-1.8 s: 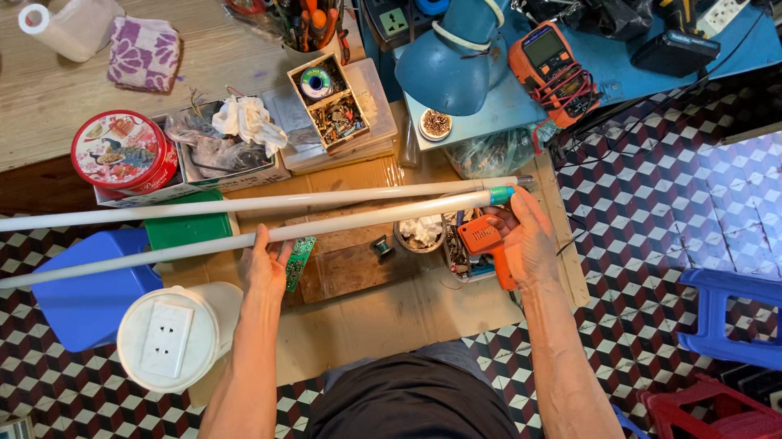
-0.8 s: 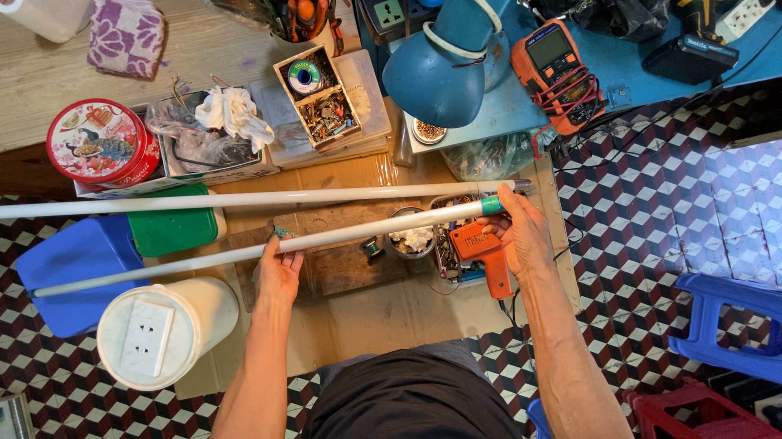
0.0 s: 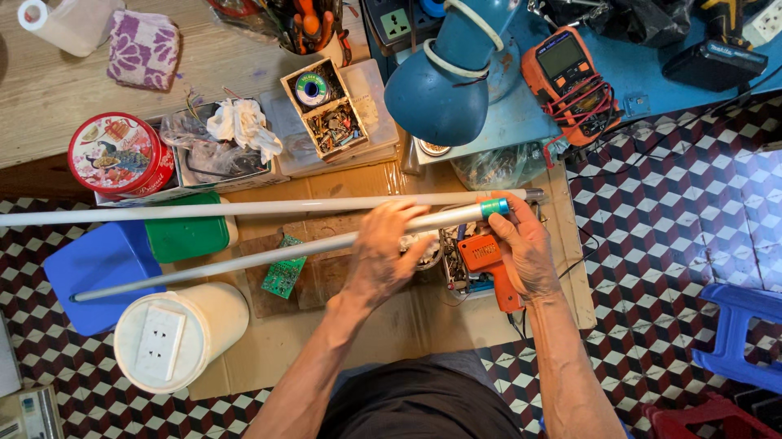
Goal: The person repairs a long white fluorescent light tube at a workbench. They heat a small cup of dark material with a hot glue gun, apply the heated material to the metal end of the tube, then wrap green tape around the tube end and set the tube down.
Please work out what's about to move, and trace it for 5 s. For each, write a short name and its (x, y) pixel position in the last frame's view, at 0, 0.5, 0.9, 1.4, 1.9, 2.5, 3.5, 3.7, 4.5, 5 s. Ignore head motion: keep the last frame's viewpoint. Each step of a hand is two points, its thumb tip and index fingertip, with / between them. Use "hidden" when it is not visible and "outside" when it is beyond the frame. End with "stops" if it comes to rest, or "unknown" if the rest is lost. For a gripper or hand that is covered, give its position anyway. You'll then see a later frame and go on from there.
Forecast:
green tape strip: (492, 209) (493, 200) (496, 203) (500, 213) (501, 216) (504, 224) (506, 240) (506, 244) stops
left hand: (429, 241)/(417, 212) (478, 216)/(479, 192) (482, 218)/(481, 196) (485, 228)/(484, 202) (488, 228)/(489, 203) (486, 228)/(482, 218) (487, 230)/(479, 227) (490, 245)/(473, 224) (494, 255)/(474, 232) (494, 259)/(474, 235)
right hand: (494, 219)/(492, 195) (496, 217)/(491, 216) (496, 217)/(493, 218) (499, 225)/(496, 225) (508, 233)/(500, 227) (507, 237)/(504, 238) (518, 264)/(516, 265) (518, 271)/(516, 274) (518, 264)/(515, 267) (517, 263)/(512, 267)

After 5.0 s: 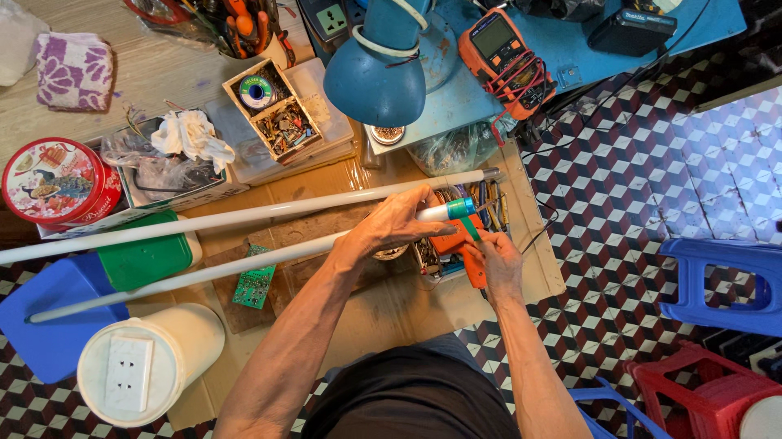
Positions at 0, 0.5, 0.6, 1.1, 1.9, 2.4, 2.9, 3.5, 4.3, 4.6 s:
white fluorescent tube with blue end cap: (253, 261) (248, 262) (246, 262) (248, 262) (241, 261) (240, 265) (239, 266) (234, 265) (217, 263) (233, 257)
green tape strip: (466, 221) (466, 225) (465, 226) (468, 235) (463, 240) (467, 256) (467, 259) (459, 261) (442, 242) (437, 234)
left hand: (453, 230)/(434, 212) (449, 225)/(426, 211) (447, 222)/(427, 215) (449, 225)/(432, 210) (436, 207)/(426, 215) (438, 216)/(427, 222) (438, 221)/(430, 218) (429, 221)/(421, 217) (415, 214)/(403, 197) (408, 222)/(397, 207)
right hand: (480, 235)/(476, 240) (481, 253)/(478, 256) (481, 257)/(479, 259) (485, 269)/(479, 272) (484, 293)/(478, 293) (486, 311)/(482, 312) (486, 318)/(482, 321) (481, 324)/(478, 327) (510, 354)/(507, 358) (453, 233)/(457, 210)

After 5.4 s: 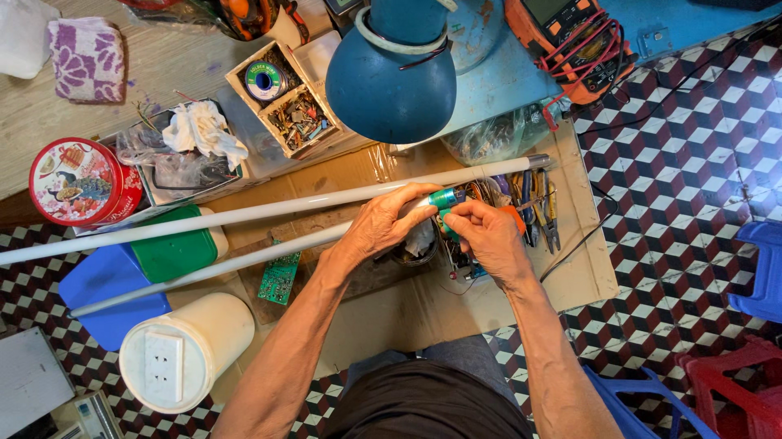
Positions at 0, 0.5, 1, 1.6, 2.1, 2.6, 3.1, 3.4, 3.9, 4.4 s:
green tape strip: (444, 217) (443, 218) (460, 233) (440, 218) (438, 219) (437, 219) (447, 217) (449, 224) (451, 229) (456, 232)
left hand: (434, 211)/(438, 189) (437, 214)/(435, 198) (435, 212)/(436, 197) (435, 212)/(432, 192) (434, 212)/(426, 191) (435, 216)/(425, 193) (431, 218)/(416, 193) stops
right hand: (449, 220)/(447, 220) (458, 223)/(453, 217) (465, 204)/(457, 199) (446, 215)/(442, 216) (444, 218)/(440, 221) (445, 221)/(439, 220) (457, 210)/(452, 203) (450, 210)/(445, 206) (450, 212)/(444, 207) (450, 204)/(449, 205)

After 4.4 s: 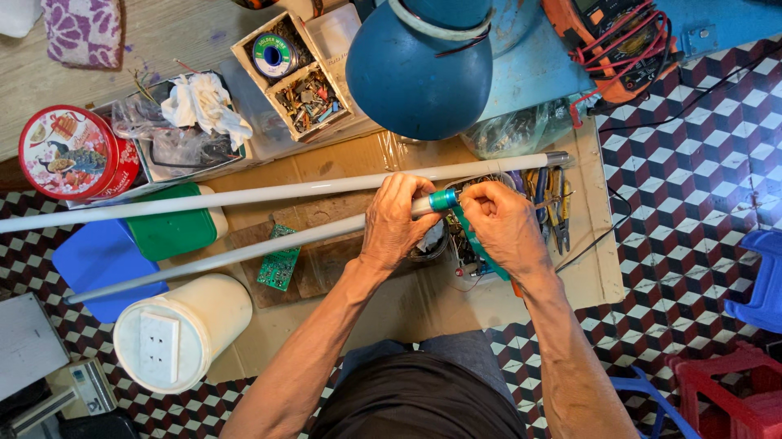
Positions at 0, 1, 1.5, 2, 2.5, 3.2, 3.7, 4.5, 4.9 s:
green tape strip: (469, 232) (465, 226) (465, 225) (464, 218) (448, 194) (458, 214) (467, 222) stops
left hand: (439, 214)/(428, 189) (441, 206)/(428, 182) (435, 210)/(422, 188) (433, 214)/(418, 187) (431, 211)/(417, 188) (430, 215)/(419, 193) (435, 213)/(434, 189) (430, 183)/(431, 181) (432, 185)/(433, 184)

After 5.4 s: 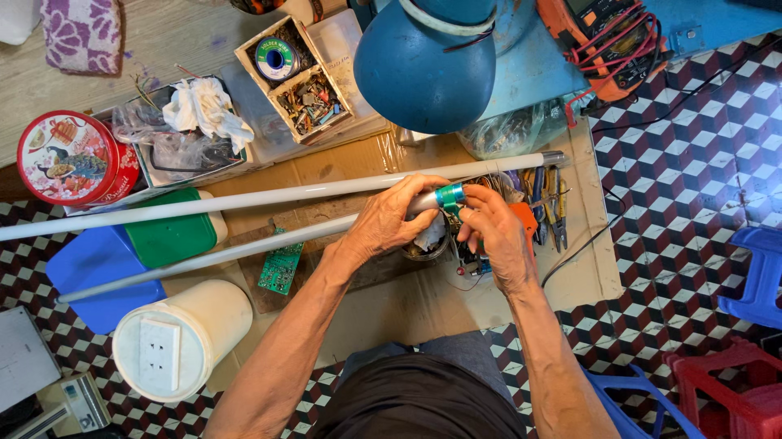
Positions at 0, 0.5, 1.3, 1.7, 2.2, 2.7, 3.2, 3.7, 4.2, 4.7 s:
white fluorescent tube with blue end cap: (263, 245) (261, 244) (260, 249) (259, 251) (259, 252) (260, 251) (260, 253) (258, 256) (256, 266) (249, 269)
green tape strip: (452, 207) (444, 222) (447, 233) (451, 231) (451, 230) (451, 230) (450, 230) (452, 231) (454, 247) (467, 244)
left hand: (435, 214)/(443, 182) (434, 209)/(439, 179) (435, 211)/(436, 181) (434, 212)/(433, 185) (435, 213)/(433, 187) (434, 212)/(433, 187) (433, 212)/(432, 187) (432, 210)/(432, 186) (433, 215)/(431, 189) (435, 222)/(432, 197)
right hand: (467, 213)/(463, 196) (442, 236)/(438, 236) (446, 263)/(439, 261) (455, 267)/(449, 270) (458, 269)/(451, 271) (458, 267)/(449, 272) (454, 267)/(446, 272) (458, 273)/(451, 276) (472, 310)/(469, 305) (487, 262)/(488, 239)

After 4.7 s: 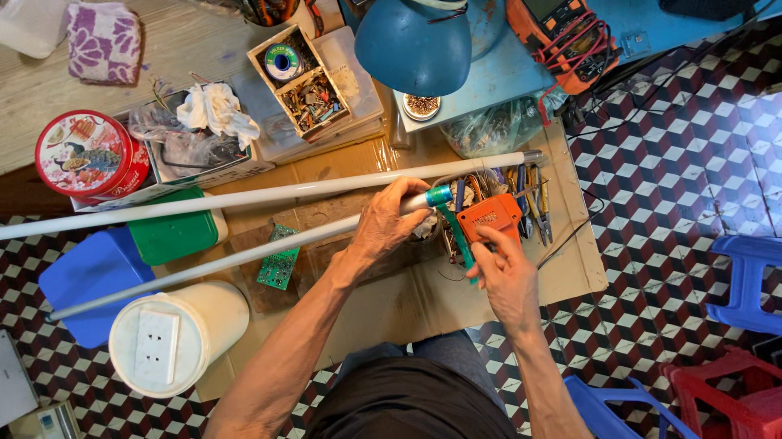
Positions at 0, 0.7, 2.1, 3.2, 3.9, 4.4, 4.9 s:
white fluorescent tube with blue end cap: (252, 254) (252, 254) (253, 263) (257, 264) (258, 275) (253, 272) (253, 261)
green tape strip: (457, 233) (442, 218) (415, 252) (439, 219) (381, 185) (435, 211) (434, 228)
left hand: (426, 212)/(423, 189) (420, 216)/(428, 188) (422, 212)/(431, 199) (429, 225)/(429, 204) (438, 255)/(435, 231) (433, 254)/(431, 258) (421, 224)/(417, 246)
right hand: (476, 247)/(476, 228) (439, 229)/(433, 230) (384, 312)/(392, 311) (439, 234)/(430, 246) (265, 289)/(270, 254) (480, 254)/(483, 211) (444, 248)/(434, 248)

